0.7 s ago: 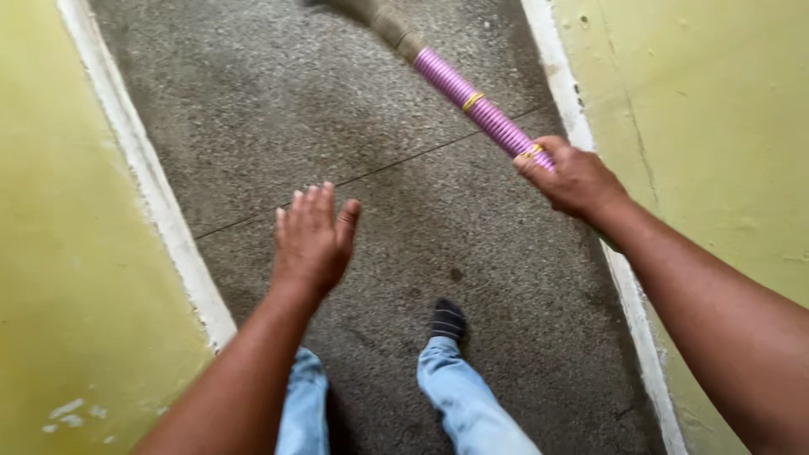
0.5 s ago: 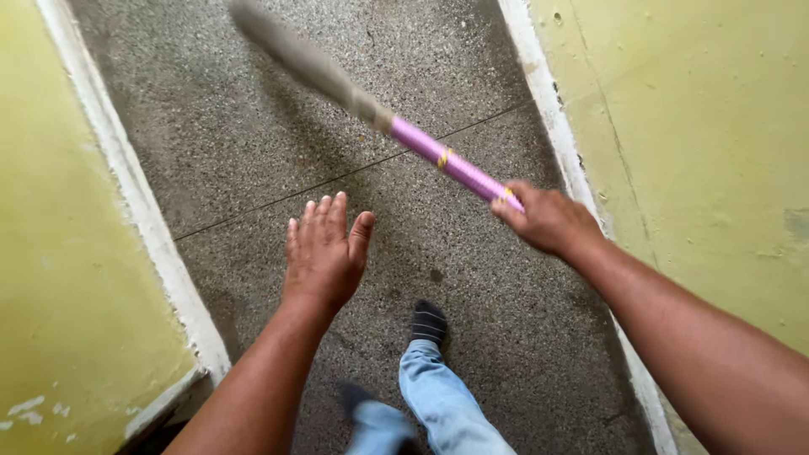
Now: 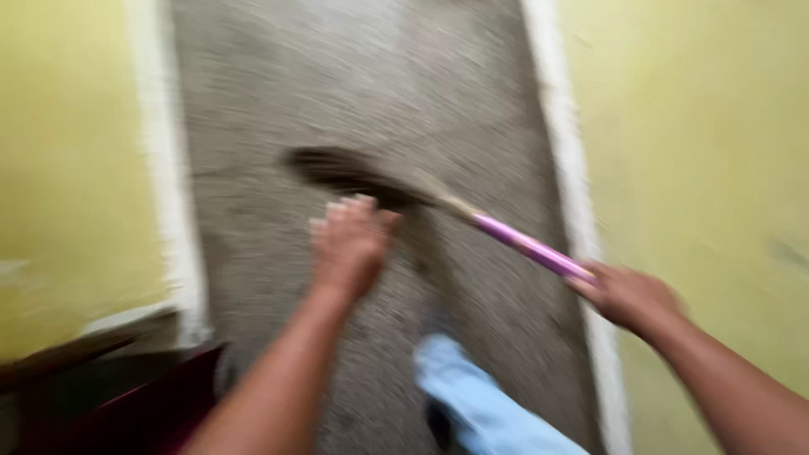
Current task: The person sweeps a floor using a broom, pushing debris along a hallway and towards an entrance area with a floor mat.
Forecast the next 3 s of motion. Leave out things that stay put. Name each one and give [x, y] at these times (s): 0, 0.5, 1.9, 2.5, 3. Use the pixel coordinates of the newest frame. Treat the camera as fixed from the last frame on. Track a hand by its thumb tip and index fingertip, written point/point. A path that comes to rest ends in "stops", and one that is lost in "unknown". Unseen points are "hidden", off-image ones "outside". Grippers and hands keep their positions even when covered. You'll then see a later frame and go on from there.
grass broom with pink handle: [480, 221] [529, 135] [515, 78] [542, 82] [452, 78]
left hand: [392, 215]/[363, 194] [419, 216]/[382, 201] [455, 158]/[410, 151] [428, 155]/[394, 147] [393, 155]/[368, 143]
right hand: [576, 282]/[587, 268] [596, 181]/[624, 195] [573, 149]/[587, 162] [599, 130]/[624, 140] [491, 165]/[501, 180]

